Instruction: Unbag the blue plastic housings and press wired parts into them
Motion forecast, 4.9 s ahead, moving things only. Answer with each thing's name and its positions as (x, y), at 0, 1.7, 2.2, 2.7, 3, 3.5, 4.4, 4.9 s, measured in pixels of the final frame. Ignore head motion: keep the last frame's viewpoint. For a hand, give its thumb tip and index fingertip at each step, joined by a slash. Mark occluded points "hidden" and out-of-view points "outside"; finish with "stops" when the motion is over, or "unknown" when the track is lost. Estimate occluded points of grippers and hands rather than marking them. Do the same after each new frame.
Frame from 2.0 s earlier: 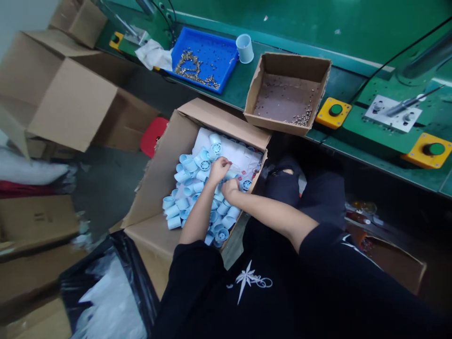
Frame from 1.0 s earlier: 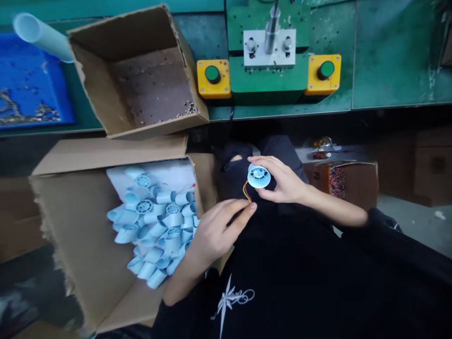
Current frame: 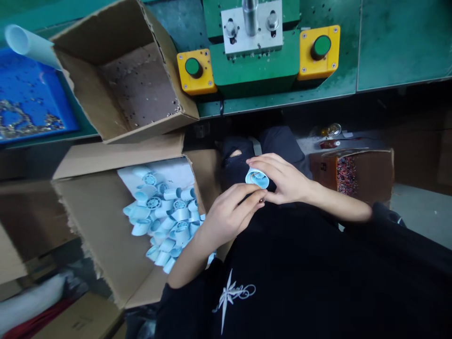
light blue plastic housing: (257, 179) (250, 158) outside outside outside stops
small metal part with wires: (261, 199) hidden outside outside hidden hidden hidden hidden
left hand: (258, 203)/(270, 194) (260, 160)/(239, 125) (168, 102)/(174, 100) (167, 98)/(179, 103) (172, 69)/(186, 72) outside/(216, 13) outside outside
right hand: (256, 193)/(247, 168) (253, 174)/(243, 158) outside outside (331, 43)/(330, 30) (315, 66)/(320, 55) (324, 56)/(325, 47) (322, 58)/(322, 49)

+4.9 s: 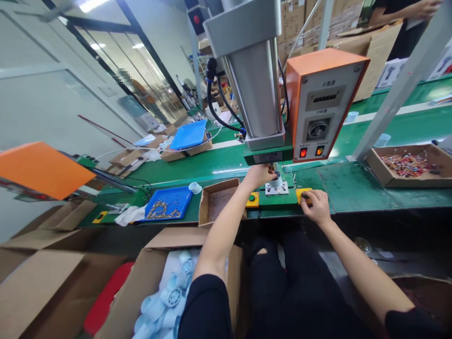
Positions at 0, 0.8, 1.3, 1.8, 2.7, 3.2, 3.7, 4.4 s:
light blue plastic housing: (275, 181) (275, 181) (275, 181) (275, 181) hidden hidden hidden (238, 157)
left hand: (274, 177)/(272, 178) (272, 175)/(272, 176) (272, 174)/(272, 174) (269, 173)/(270, 172) (242, 222)/(249, 217) (223, 205)/(223, 206) (216, 199)/(219, 201) (201, 298)/(204, 295)

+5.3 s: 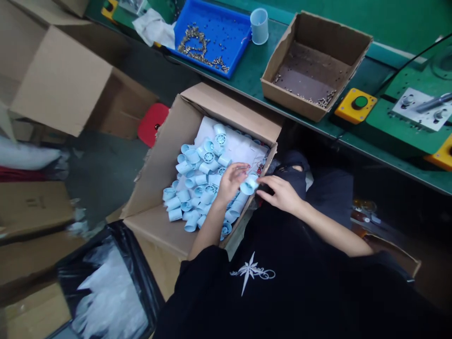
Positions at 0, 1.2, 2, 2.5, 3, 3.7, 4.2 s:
light blue plastic housing: (249, 185) hidden hidden hidden (351, 270) (397, 235) (396, 238)
small metal part with wires: hidden hidden hidden hidden (340, 225) (378, 246) (363, 227)
left hand: (245, 174)/(245, 167) (252, 167)/(252, 170) unknown
right hand: (257, 195)/(255, 178) (307, 210)/(300, 209) unknown

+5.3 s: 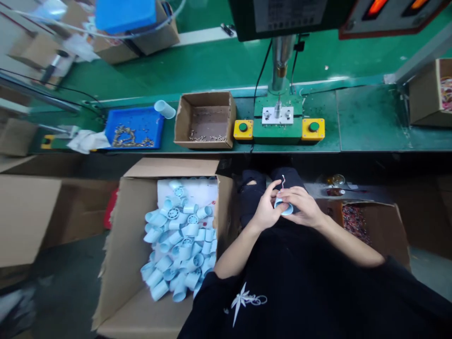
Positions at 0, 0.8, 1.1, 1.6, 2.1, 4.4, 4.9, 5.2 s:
light blue plastic housing: (284, 205) (282, 93) (279, 94) (282, 99) (282, 99) hidden hidden hidden
small metal part with wires: (282, 186) (281, 95) (279, 96) hidden hidden hidden hidden hidden
left hand: (291, 205)/(282, 184) (218, 138)/(224, 139) (223, 121)/(224, 123) (245, 129)/(247, 130) (266, 96)/(262, 98) (210, 202)/(213, 203) (211, 207)/(214, 206) (206, 205)/(209, 203)
right hand: (278, 213)/(278, 202) (269, 107)/(282, 78) (267, 103)/(280, 83) (314, 125)/(311, 126) (310, 130)/(308, 131) unknown

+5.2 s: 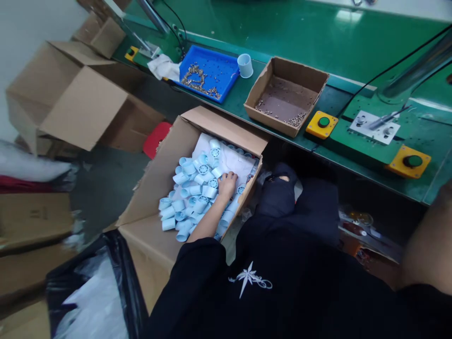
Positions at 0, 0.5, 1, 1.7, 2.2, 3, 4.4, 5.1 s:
light blue plastic housing: hidden (283, 227) (307, 240) (320, 225) (327, 219) (330, 219) (319, 215) (314, 211)
small metal part with wires: hidden (273, 211) (285, 214) (295, 210) (296, 207) (307, 218) hidden hidden
left hand: (235, 179)/(237, 178) (272, 214)/(274, 212) (285, 216)/(283, 217) (289, 212)/(292, 209) (295, 215)/(295, 209) (314, 222)/(307, 218) (320, 214)/(316, 211) (322, 212)/(321, 196)

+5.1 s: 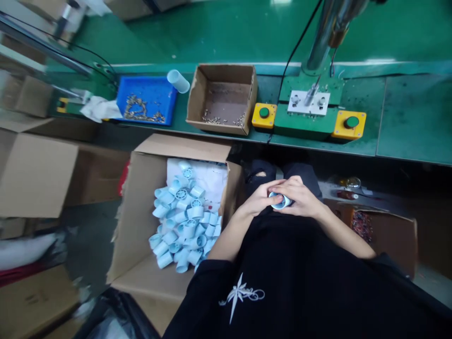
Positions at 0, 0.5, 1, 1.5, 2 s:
light blue plastic housing: (280, 200) (358, 104) (322, 74) (322, 83) (322, 83)
small metal part with wires: hidden (357, 104) (321, 76) hidden hidden
left hand: (286, 199)/(288, 181) (239, 119)/(238, 117) (238, 117)/(243, 119) (264, 118)/(268, 118) (277, 98)/(283, 98)
right hand: (273, 208)/(269, 189) (318, 128)/(371, 80) (302, 91)/(326, 63) (332, 123)/(354, 98) (351, 130)/(351, 125)

